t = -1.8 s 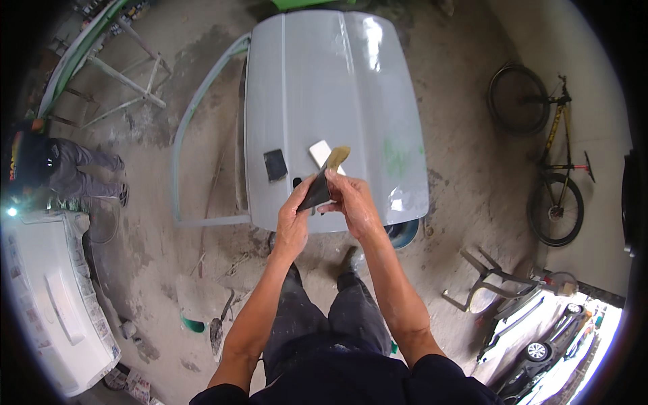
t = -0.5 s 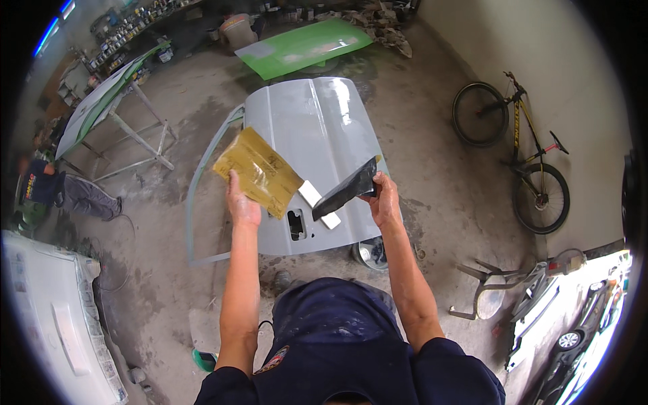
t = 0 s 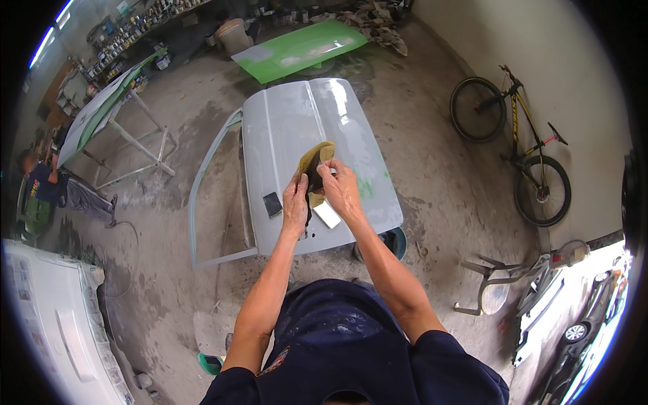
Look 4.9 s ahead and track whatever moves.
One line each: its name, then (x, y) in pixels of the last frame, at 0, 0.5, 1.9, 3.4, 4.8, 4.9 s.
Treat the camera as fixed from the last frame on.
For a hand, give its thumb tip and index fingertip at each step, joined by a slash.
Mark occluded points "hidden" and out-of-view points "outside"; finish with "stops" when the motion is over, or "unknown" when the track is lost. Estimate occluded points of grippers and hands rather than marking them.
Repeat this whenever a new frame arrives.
white sanding block: (327, 213) (327, 213) (327, 213) (317, 228) (285, 125) (287, 125)
yellow-backed black sandpaper sheet: (312, 162) (303, 172) (317, 211) (326, 204) (304, 113) (307, 114)
left hand: (304, 173)/(308, 166) (297, 177)/(304, 171) (285, 207)/(289, 203) (311, 207)/(312, 205) (305, 122)/(304, 115) (308, 123)/(307, 116)
right hand: (322, 165)/(320, 170) (329, 169)/(329, 175) (336, 214)/(338, 206) (323, 224)/(338, 210) (348, 170)/(349, 157) unknown

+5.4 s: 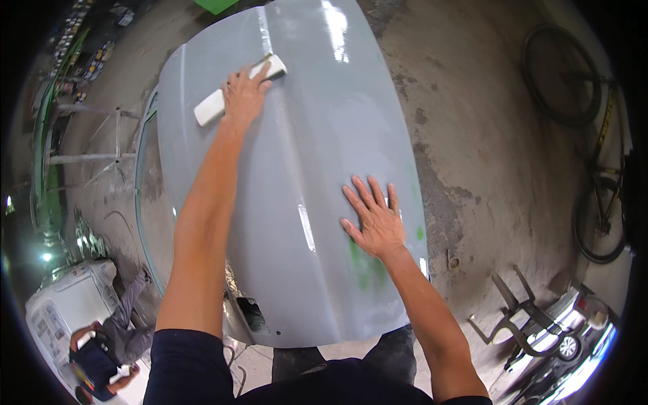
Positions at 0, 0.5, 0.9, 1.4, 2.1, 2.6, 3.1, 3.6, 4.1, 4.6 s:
white sanding block: (239, 90) (234, 102) (250, 218) (239, 250) (247, 264) (232, 168) (209, 117) (226, 146) (242, 212) (265, 250)
yellow-backed black sandpaper sheet: (271, 74) hidden hidden hidden hidden hidden (229, 90) (245, 122) hidden hidden
left hand: (269, 93)/(269, 75) (259, 104)/(261, 87) (271, 216)/(277, 200) (261, 252)/(261, 234) (269, 253)/(267, 234) (255, 169)/(250, 144) (232, 113)/(222, 96) (242, 142)/(234, 121) (265, 206)/(262, 184) (287, 243)/(290, 225)

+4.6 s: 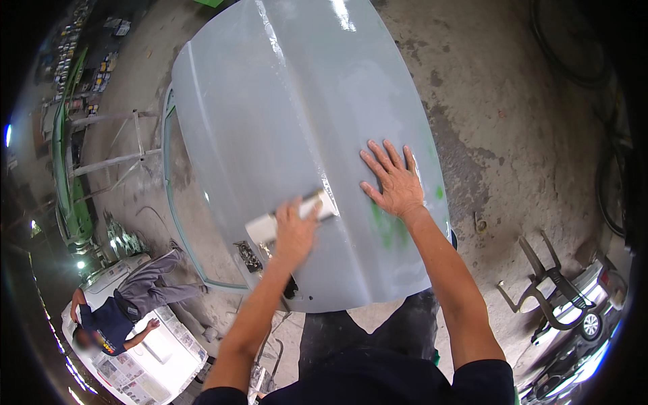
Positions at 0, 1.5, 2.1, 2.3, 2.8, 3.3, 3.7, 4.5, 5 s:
white sanding block: (291, 217) (261, 189) (261, 205) (253, 183) (190, 228) (235, 284) (244, 286) (310, 246) (317, 249)
yellow-backed black sandpaper sheet: hidden hidden hidden (266, 176) (187, 224) (232, 280) (239, 280) (301, 235) (305, 245)
left hand: (311, 209)/(313, 191) (281, 185)/(278, 166) (288, 213)/(281, 193) (280, 188)/(277, 168) (187, 226)/(179, 214) (224, 278)/(231, 270) (230, 278)/(237, 267) (278, 241)/(287, 224) (260, 218)/(243, 204)
right hand: (364, 182)/(363, 151) (365, 182)/(364, 151) (368, 182)/(367, 151) (370, 182)/(371, 150) (298, 168)/(313, 133) (252, 154)/(259, 115) (290, 243)/(291, 209) (295, 241)/(299, 217) (310, 246)/(289, 236)

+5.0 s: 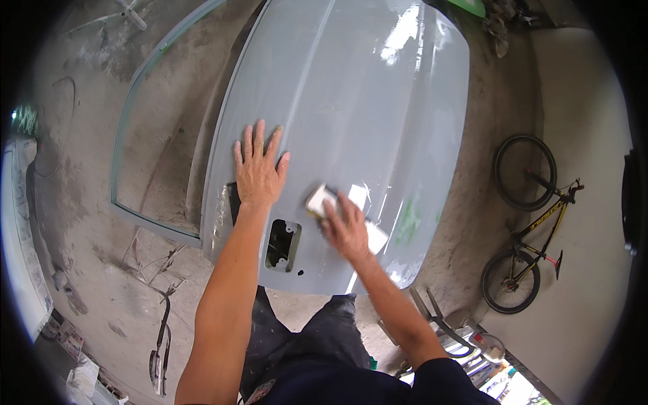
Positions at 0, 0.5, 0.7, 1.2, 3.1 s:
white sanding block: (346, 219) (350, 189) (360, 156) (342, 204) (373, 99)
yellow-backed black sandpaper sheet: (330, 210) (326, 206) (324, 205) (319, 202) (357, 81)
right hand: (325, 214)/(326, 192) (329, 182)/(335, 160) (338, 158)/(338, 133) (319, 203)/(317, 176) (351, 115)/(355, 95)

